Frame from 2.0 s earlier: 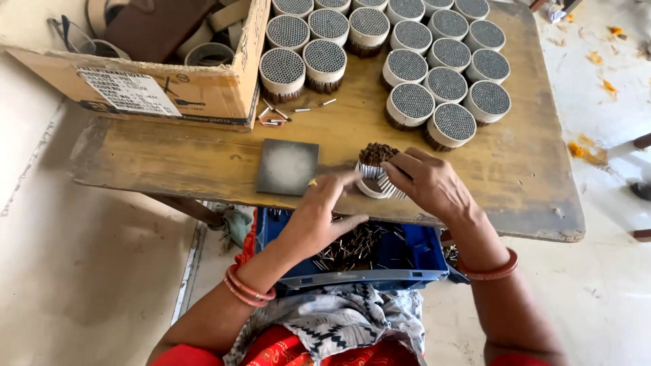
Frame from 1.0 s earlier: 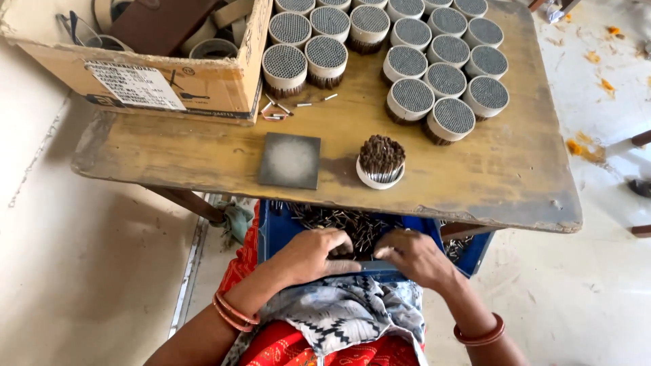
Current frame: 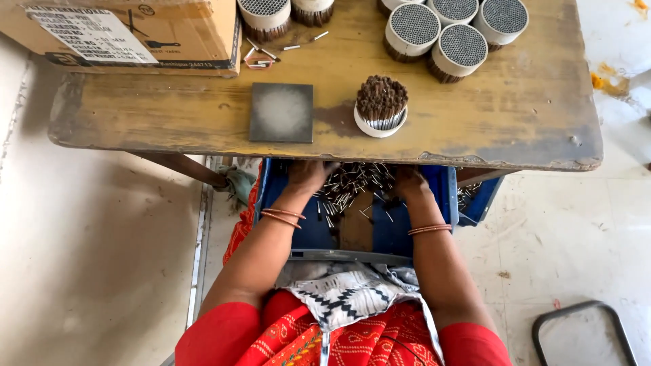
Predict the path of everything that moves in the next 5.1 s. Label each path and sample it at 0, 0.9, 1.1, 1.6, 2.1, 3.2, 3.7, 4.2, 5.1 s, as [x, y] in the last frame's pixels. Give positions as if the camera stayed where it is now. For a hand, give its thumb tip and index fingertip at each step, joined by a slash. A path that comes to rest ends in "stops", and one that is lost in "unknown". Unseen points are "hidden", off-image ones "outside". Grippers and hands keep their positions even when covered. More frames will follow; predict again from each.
handful of metal-ferruled brush tips: hidden [333, 196] [335, 195] [350, 190] [371, 191] [362, 196] [355, 190] [363, 194] [376, 190]
left hand: [341, 177]/[331, 160] [317, 192]/[323, 170] [322, 177]/[327, 168] [351, 178]/[348, 166] [371, 201]/[374, 183] [370, 186]/[373, 190] [357, 167]/[362, 169] [372, 179]/[377, 174] [383, 208]/[379, 184]
right hand: [387, 198]/[394, 168] [332, 214]/[337, 170] [336, 200]/[338, 171] [353, 184]/[357, 170] [369, 200]/[379, 176] [379, 189]/[377, 180] [363, 195]/[365, 177] [386, 185]/[384, 182] [474, 282]/[484, 282]

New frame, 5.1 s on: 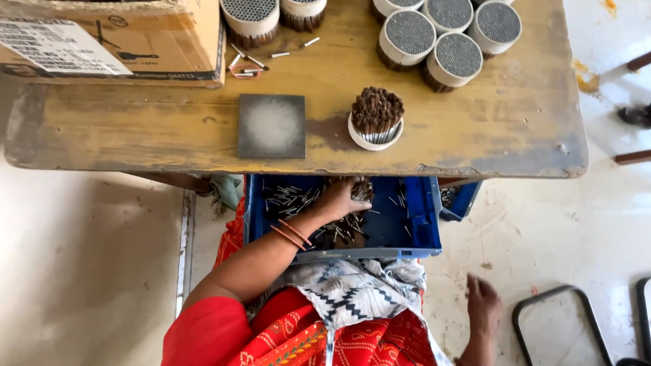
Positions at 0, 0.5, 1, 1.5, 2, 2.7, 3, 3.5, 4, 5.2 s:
handful of metal-ferruled brush tips: [361, 191] [335, 189] [345, 193] [344, 189] [340, 193] [345, 195] [342, 194] [344, 186] [349, 187] [343, 194]
left hand: [368, 209]/[363, 184] [351, 198]/[350, 181] [354, 198]/[357, 183] [343, 172]/[347, 173] [350, 184]/[353, 176] [350, 191]/[349, 171] [355, 191]/[358, 178] [351, 194]/[352, 175] [353, 193]/[355, 181] [352, 186]/[358, 179]
right hand: [458, 276]/[468, 275] [333, 212]/[330, 180] [362, 196]/[352, 188] [342, 212]/[328, 199] [344, 203]/[348, 186] [359, 192]/[355, 184] [335, 210]/[342, 179] [352, 195]/[348, 186] [356, 190]/[360, 180] [360, 195]/[358, 185]

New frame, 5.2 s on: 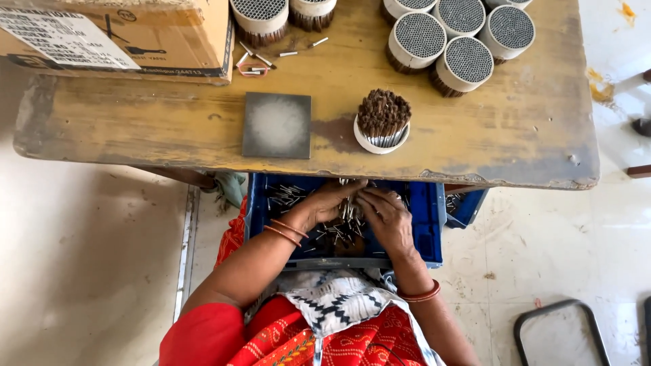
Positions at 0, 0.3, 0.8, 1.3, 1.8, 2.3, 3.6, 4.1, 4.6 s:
left hand: [362, 190]/[367, 183] [367, 206]/[373, 189] [363, 192]/[365, 182] [363, 204]/[368, 195] [352, 175]/[360, 180] [364, 210]/[372, 195] [359, 203]/[359, 188] stops
right hand: [370, 201]/[368, 191] [348, 215]/[372, 177] [374, 197]/[373, 190] [345, 219]/[351, 181] [365, 203]/[361, 193] [340, 220]/[351, 180] [358, 207]/[354, 199] [341, 217]/[351, 178] [361, 199]/[360, 189]

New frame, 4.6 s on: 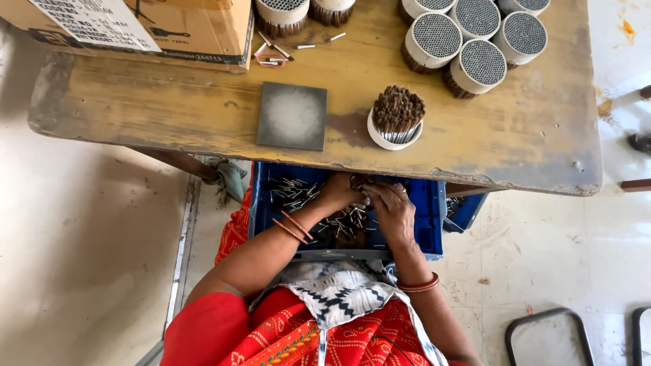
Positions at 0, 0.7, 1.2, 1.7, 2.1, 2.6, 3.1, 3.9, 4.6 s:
left hand: [365, 199]/[368, 177] [369, 197]/[373, 182] [371, 185]/[375, 182] [372, 207]/[381, 192] [368, 201]/[371, 184] [368, 199]/[371, 181] [371, 201]/[373, 185] [373, 191]/[375, 181] [374, 199]/[375, 187]
right hand: [369, 194]/[369, 184] [376, 188]/[381, 178] [392, 191]/[393, 179] [349, 218]/[363, 175] [363, 200]/[363, 186] [370, 195]/[368, 186] [371, 196]/[367, 188] [376, 196]/[380, 185] [378, 194]/[382, 184]

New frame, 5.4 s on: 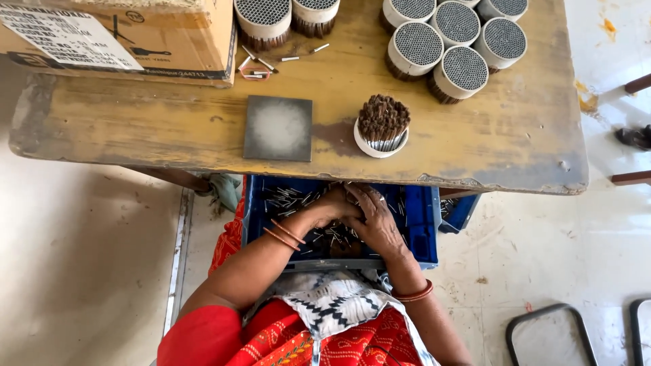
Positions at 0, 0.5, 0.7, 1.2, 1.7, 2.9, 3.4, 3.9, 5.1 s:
handful of metal-ferruled brush tips: [348, 198] [354, 193] [353, 192] [350, 197] [355, 195] [346, 194] [350, 192] [346, 196] [364, 202]
left hand: [362, 215]/[368, 205] [361, 205]/[362, 189] [360, 208]/[362, 193] [360, 188]/[364, 181] [356, 199]/[356, 191] [364, 204]/[371, 189] [354, 176]/[361, 175] [364, 213]/[368, 198] [371, 219]/[374, 175]
right hand: [344, 220]/[350, 183] [357, 206]/[354, 197] [355, 204]/[355, 192] [370, 204]/[362, 192] [354, 204]/[354, 193] [347, 215]/[355, 180] [358, 207]/[351, 199] [343, 219]/[349, 182] [372, 193]/[368, 192]

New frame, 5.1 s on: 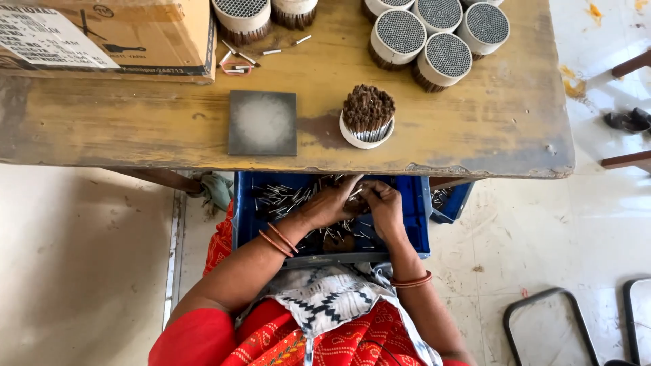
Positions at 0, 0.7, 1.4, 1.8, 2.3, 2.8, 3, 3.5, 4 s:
handful of metal-ferruled brush tips: [353, 197] [345, 185] [341, 190] [341, 181] [340, 189] [342, 191] [339, 194] [345, 194] [337, 190]
left hand: [361, 213]/[362, 169] [354, 196]/[352, 181] [352, 193]/[356, 180] [346, 190]/[347, 172] [352, 193]/[359, 177] [351, 200]/[355, 184] [350, 192]/[354, 184] [360, 207]/[366, 199] [353, 201]/[361, 192]
right hand: [361, 188]/[357, 186] [353, 193]/[357, 180] [342, 204]/[352, 173] [355, 198]/[347, 192] [369, 190]/[365, 180] [366, 191]/[361, 185] [370, 191]/[362, 184] [340, 210]/[346, 171] [338, 208]/[340, 170]

